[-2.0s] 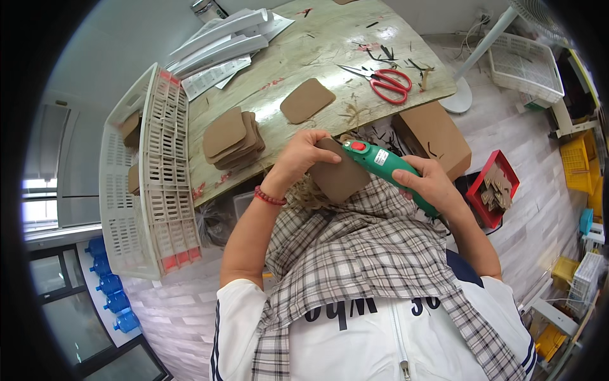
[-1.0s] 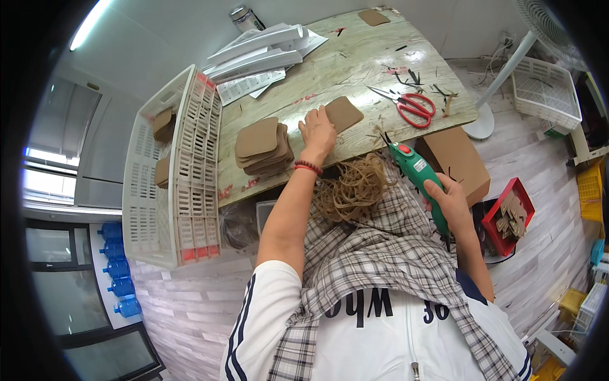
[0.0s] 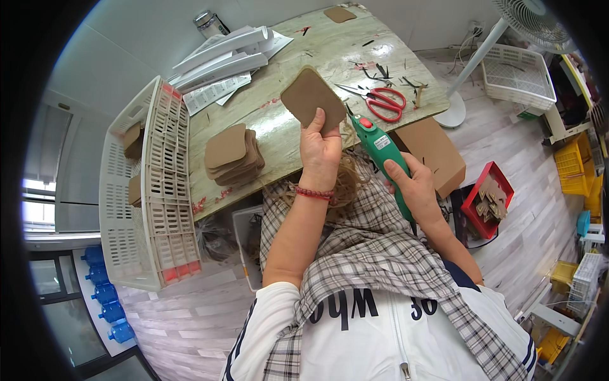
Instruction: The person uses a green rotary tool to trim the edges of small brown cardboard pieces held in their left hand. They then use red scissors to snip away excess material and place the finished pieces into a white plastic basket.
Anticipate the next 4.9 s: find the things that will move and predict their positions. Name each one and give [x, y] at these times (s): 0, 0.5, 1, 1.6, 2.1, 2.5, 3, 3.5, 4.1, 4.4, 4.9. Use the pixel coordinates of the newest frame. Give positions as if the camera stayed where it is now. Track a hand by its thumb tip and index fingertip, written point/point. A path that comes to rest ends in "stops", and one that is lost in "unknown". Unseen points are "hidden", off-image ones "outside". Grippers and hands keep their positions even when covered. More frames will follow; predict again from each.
green electric cutter: [384, 152] [386, 154] [393, 141] [403, 162] [398, 163] [397, 171] [390, 179] [387, 180] [395, 158] [387, 160] [385, 156]
brown rounded cardboard piece: [313, 100] [320, 103] [341, 119] [331, 131] [343, 158] [322, 158] [320, 166] [337, 181] [319, 123] [315, 119] [324, 120]
left hand: [317, 110]/[310, 100] [324, 113]/[319, 105] [347, 131]/[339, 118] [325, 143]/[324, 124] [335, 165]/[339, 149] [316, 152]/[312, 143] [315, 155]/[313, 146] [335, 169]/[335, 161] [312, 126]/[311, 119] [318, 124]/[311, 116] [334, 129]/[324, 115]
right hand: [386, 163]/[384, 163] [389, 164]/[387, 164] [398, 151]/[394, 153] [413, 171]/[407, 172] [406, 174]/[402, 174] [408, 179]/[402, 182] [401, 189]/[397, 189] [397, 191]/[395, 191] [399, 167]/[398, 170] [390, 171]/[390, 169] [388, 166]/[387, 164]

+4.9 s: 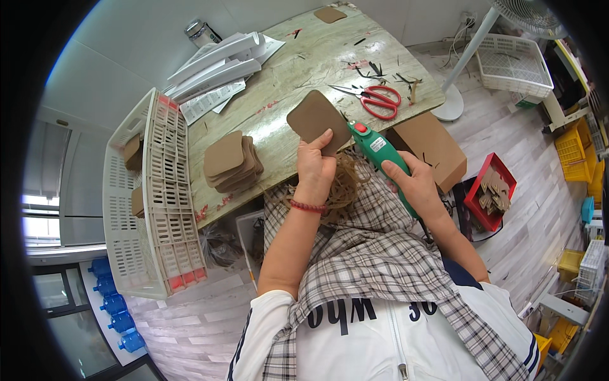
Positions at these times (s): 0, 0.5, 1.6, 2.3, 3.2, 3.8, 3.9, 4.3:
green electric cutter: [382, 154] [379, 155] [344, 122] [311, 115] stops
brown rounded cardboard piece: [319, 122] [302, 121] [220, 160] hidden hidden hidden hidden hidden
stack of brown cardboard pieces: [233, 165] [233, 165] [233, 165] [234, 170] [237, 183] [245, 150] [243, 150] [239, 142]
left hand: [330, 130]/[319, 117] [310, 124]/[300, 116] [214, 156]/[215, 152] [229, 180]/[230, 160] [238, 192]/[227, 164] [248, 176]/[224, 125] [244, 175]/[219, 127] [244, 165]/[216, 120]
right hand: [384, 165]/[384, 162] [382, 166]/[382, 164] [334, 133]/[348, 105] [304, 125]/[307, 94] [242, 189]/[237, 158] [256, 172]/[242, 116] [252, 171]/[242, 114] [243, 165]/[235, 112]

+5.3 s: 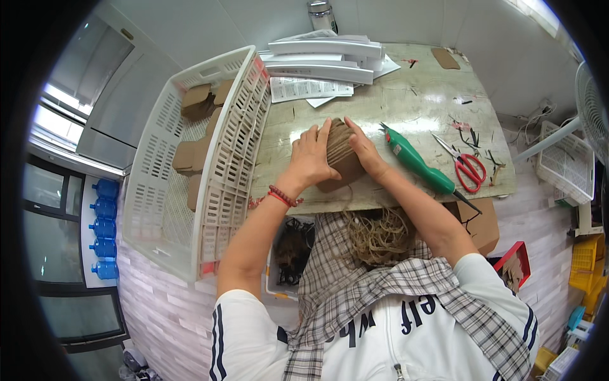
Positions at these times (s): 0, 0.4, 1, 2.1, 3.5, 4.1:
stack of brown cardboard pieces: [341, 154] [338, 157] [333, 158] [335, 140] [203, 123] [195, 129]
left hand: [339, 174]/[327, 117] [337, 179]/[322, 123] [335, 177]/[321, 126] [331, 156]/[312, 117] [190, 121]/[191, 133] [182, 93]/[171, 110]
right hand: [352, 136]/[347, 114] [367, 125]/[360, 110] [347, 130]/[332, 119] [364, 113]/[342, 114] [346, 133]/[338, 137] [343, 144]/[337, 142]

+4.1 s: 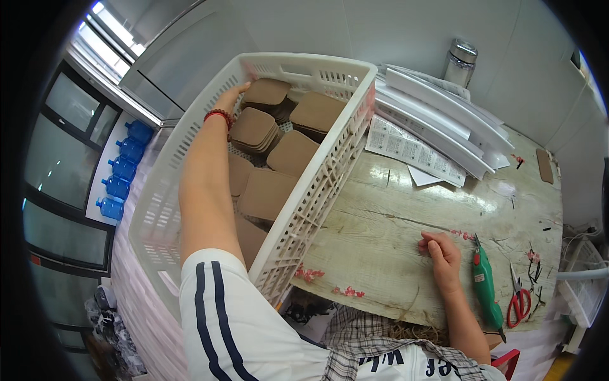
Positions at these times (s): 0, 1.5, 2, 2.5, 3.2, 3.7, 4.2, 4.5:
green electric cutter: [484, 288] [484, 288] [484, 288] [484, 288] [484, 288] [482, 298] [487, 313] [484, 324]
stack of brown cardboard pieces: [266, 96] [268, 97] [269, 94] [258, 85] [496, 298] [471, 309] [480, 307] [482, 327]
left hand: [251, 80]/[231, 93] [252, 87]/[242, 98] [253, 82]/[254, 87] [241, 77]/[239, 78] [437, 186]/[463, 130] [461, 268]/[489, 239] [442, 245]/[440, 214] [438, 251]/[442, 222]
right hand: [430, 243]/[423, 235] [426, 250]/[423, 239] [426, 250]/[423, 239] [425, 249]/[423, 239] [444, 268]/[456, 255] [471, 302]/[491, 289] [478, 318]/[486, 307] [481, 325]/[480, 319]

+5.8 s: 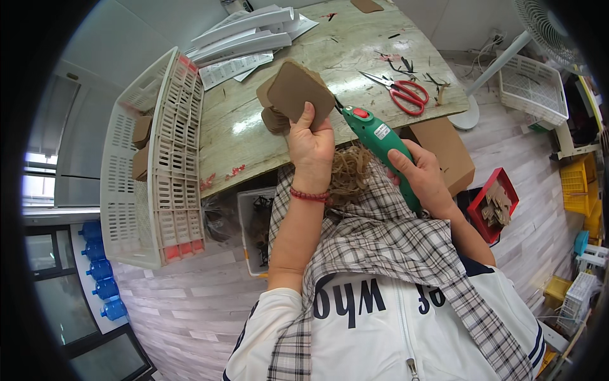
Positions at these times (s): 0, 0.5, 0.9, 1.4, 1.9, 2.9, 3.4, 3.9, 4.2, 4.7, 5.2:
green electric cutter: [384, 143] [392, 141] [397, 134] [400, 131] [409, 147] [390, 155] [391, 166] [392, 163] [393, 166] [389, 178] [380, 181]
brown rounded cardboard piece: [301, 95] [318, 99] [339, 110] [343, 117] [330, 126] [337, 165] [322, 156] [324, 161] [307, 158] [311, 171] [326, 184]
left hand: [305, 103]/[292, 94] [327, 113]/[311, 98] [346, 124]/[332, 108] [351, 133]/[340, 117] [326, 142]/[323, 121] [326, 174]/[330, 151] [314, 166]/[315, 144] [312, 168]/[314, 152] [299, 157]/[295, 145] [303, 163]/[302, 152] [321, 178]/[320, 165]
right hand: [392, 151]/[387, 157] [396, 151]/[391, 150] [403, 145]/[397, 144] [405, 141]/[399, 142] [418, 157]/[411, 155] [398, 165]/[393, 164] [400, 180]/[398, 166] [401, 173]/[396, 170] [402, 177]/[396, 174] [401, 191]/[397, 181] [391, 196]/[388, 180]

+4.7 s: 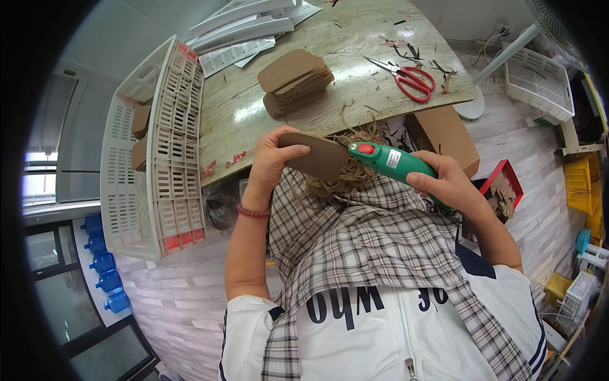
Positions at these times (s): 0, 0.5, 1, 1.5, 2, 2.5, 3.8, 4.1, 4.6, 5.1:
green electric cutter: [396, 165] [386, 168] [376, 147] [393, 150] [395, 143] [394, 123] [424, 125] [420, 142] [409, 142] [402, 158]
brown rounded cardboard piece: [315, 156] [330, 171] [278, 144] [249, 137] stops
brown rounded cardboard piece: hidden hidden hidden hidden [275, 64] [298, 62] [339, 97] [338, 110] [344, 139] [318, 147]
left hand: [307, 149]/[305, 137] [325, 164]/[324, 151] [269, 140]/[267, 123] [269, 84]/[252, 67] [268, 75]/[256, 69] [308, 74]/[292, 64] [339, 114]/[331, 92] [331, 127]/[330, 102] [331, 149]/[335, 127] [311, 134]/[307, 126]
right hand: [408, 178]/[404, 168] [398, 183]/[395, 167] [381, 157]/[378, 150] [396, 160]/[396, 154] [399, 155]/[397, 147] [398, 138]/[396, 130] [432, 138]/[424, 135] [428, 153]/[423, 148] [416, 153]/[411, 148] [412, 169]/[409, 167]

